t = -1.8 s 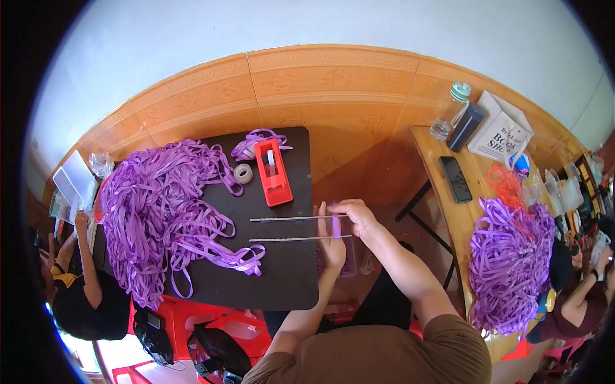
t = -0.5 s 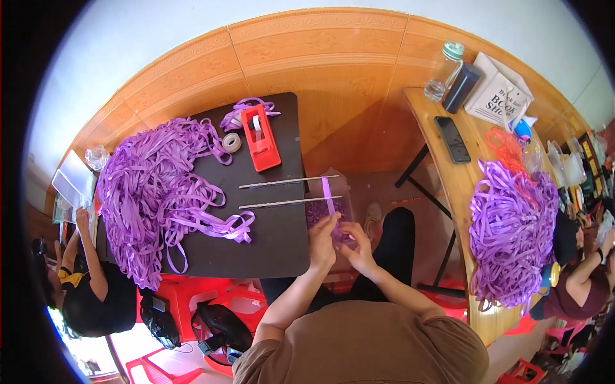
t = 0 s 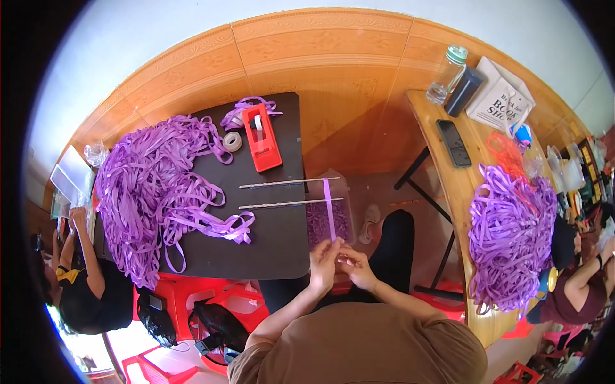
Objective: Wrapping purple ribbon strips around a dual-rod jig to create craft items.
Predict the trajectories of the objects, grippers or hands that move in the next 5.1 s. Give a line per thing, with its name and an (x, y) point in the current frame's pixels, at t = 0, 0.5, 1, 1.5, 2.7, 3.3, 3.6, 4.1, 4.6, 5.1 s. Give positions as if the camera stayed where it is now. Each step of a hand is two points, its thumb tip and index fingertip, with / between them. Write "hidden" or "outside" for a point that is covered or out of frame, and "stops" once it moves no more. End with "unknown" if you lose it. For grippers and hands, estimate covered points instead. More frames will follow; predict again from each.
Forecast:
purple ribbon strip: (330, 211) (330, 210) (330, 214) (327, 187) (327, 190) (328, 192) (327, 192) (325, 191) (329, 193) hidden
left hand: (336, 242)/(341, 240) (334, 247)/(339, 244) (336, 261)/(339, 266) (340, 254)/(344, 250) (329, 198)/(332, 189) (335, 208)/(336, 196) (336, 209)/(336, 203) (304, 193)/(335, 196) (302, 192)/(335, 200) (306, 192)/(340, 194)
right hand: (339, 267)/(333, 251) (347, 240)/(343, 230) (336, 243)/(331, 238) (331, 178)/(331, 177) (338, 208)/(331, 200) (333, 210)/(327, 210) (331, 209)/(326, 211) (353, 195)/(349, 198) (270, 142)/(273, 145) (259, 136)/(261, 140)

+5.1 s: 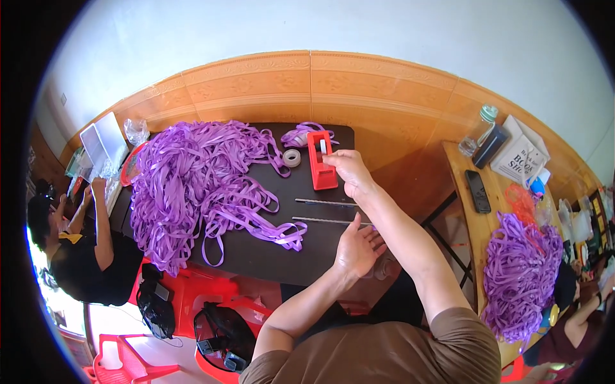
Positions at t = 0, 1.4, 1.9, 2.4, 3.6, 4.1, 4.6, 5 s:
left hand: (357, 214)/(382, 223) (359, 219)/(378, 226) (358, 219)/(378, 226) (360, 222)/(379, 226) stops
right hand: (322, 158)/(324, 162) (378, 216)/(381, 218) (373, 218)/(384, 218) (373, 218)/(381, 218) (389, 196)/(365, 199) (371, 222)/(359, 212) (374, 221)/(364, 220) (380, 221)/(373, 223)

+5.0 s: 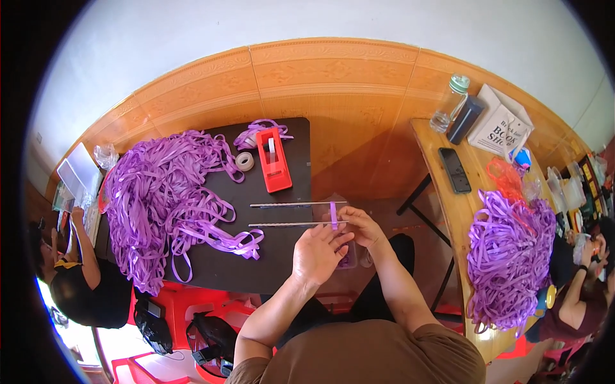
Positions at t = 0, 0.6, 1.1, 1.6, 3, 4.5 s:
right hand: (345, 215)/(339, 217) (332, 209)/(335, 217) (351, 200)/(345, 195) (342, 208)/(334, 211) (336, 217)/(335, 205) (328, 213)/(328, 212)

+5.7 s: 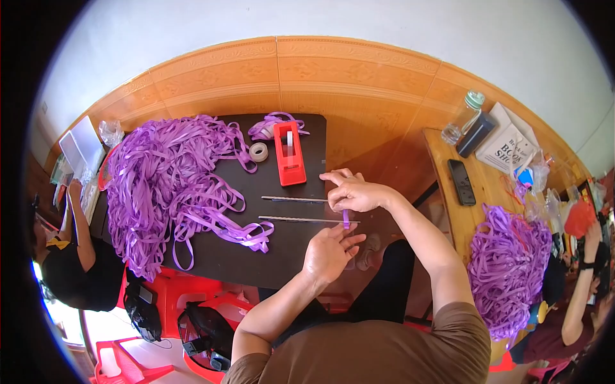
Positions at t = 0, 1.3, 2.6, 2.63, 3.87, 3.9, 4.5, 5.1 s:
purple ribbon strip: hidden hidden hidden hidden (378, 246) (386, 248) (381, 233) (399, 243)
loose bunch of purple ribbons: (231, 228) (231, 228) (231, 228) (231, 228) (231, 215) (225, 213) (222, 219) (222, 219)
left hand: (336, 228)/(351, 223) (338, 230)/(354, 224) (366, 276)/(376, 265) (361, 275)/(369, 264) (233, 232)/(237, 215) (223, 229)/(227, 211) (337, 255)/(343, 241) (376, 269)/(383, 268)
right hand: (339, 210)/(340, 212) (344, 213)/(328, 204) (355, 225)/(355, 221) (356, 229)/(357, 224) (432, 234)/(425, 228) (442, 233)/(435, 226) (417, 223)/(412, 217) (428, 209)/(428, 203)

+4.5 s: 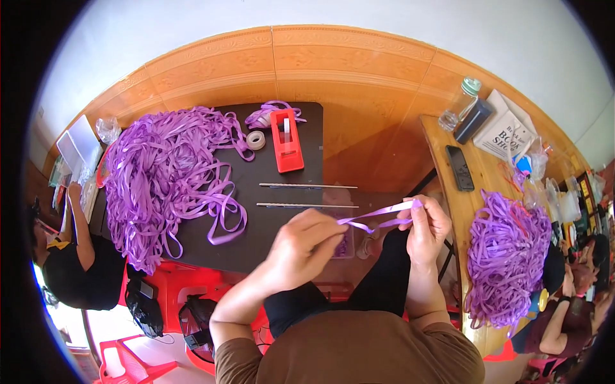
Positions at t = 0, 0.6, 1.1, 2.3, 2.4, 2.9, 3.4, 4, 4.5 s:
purple ribbon strip: (380, 215) (398, 227) (375, 230) (356, 228) (357, 228) (364, 238) (341, 230) (354, 229) (365, 246)
left hand: (336, 238)/(341, 223) (376, 253)/(383, 252) (364, 251)/(373, 241) (353, 228)/(366, 233) (352, 228)/(366, 234) (322, 251)/(335, 255) (329, 208)/(341, 192) (354, 238)/(362, 228) (364, 258)/(373, 248)
right hand: (416, 205)/(410, 200) (426, 193)/(426, 188) (386, 236)/(381, 215) (363, 231)/(359, 228) (365, 229)/(359, 229) (400, 211)/(400, 214) (351, 266)/(357, 267) (367, 241)/(370, 230) (367, 238)/(367, 230)

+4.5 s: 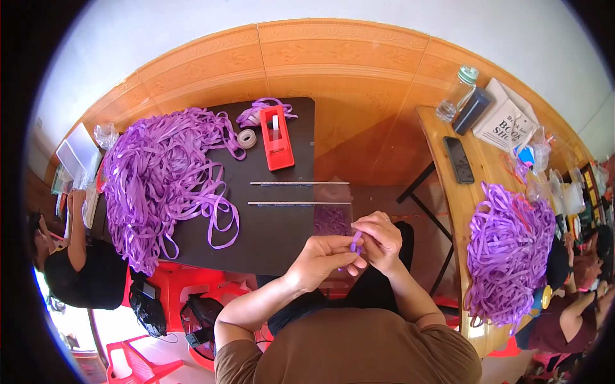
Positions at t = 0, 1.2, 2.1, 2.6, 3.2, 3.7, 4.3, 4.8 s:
purple ribbon strip: (356, 243) (341, 189) (336, 215) (332, 227) (334, 233) stops
left hand: (354, 255)/(364, 245) (342, 199)/(347, 196) (335, 246)/(342, 244) (333, 254)/(339, 251) (334, 263)/(333, 260) (334, 266)/(339, 269) (333, 269)/(339, 270) (338, 289)/(343, 291)
right hand: (359, 235)/(357, 226) (344, 172)/(340, 168) (335, 256)/(331, 254) (329, 278)/(325, 276) (329, 288)/(324, 286) (355, 238)/(353, 230) (340, 258)/(334, 247) (336, 253)/(333, 249)

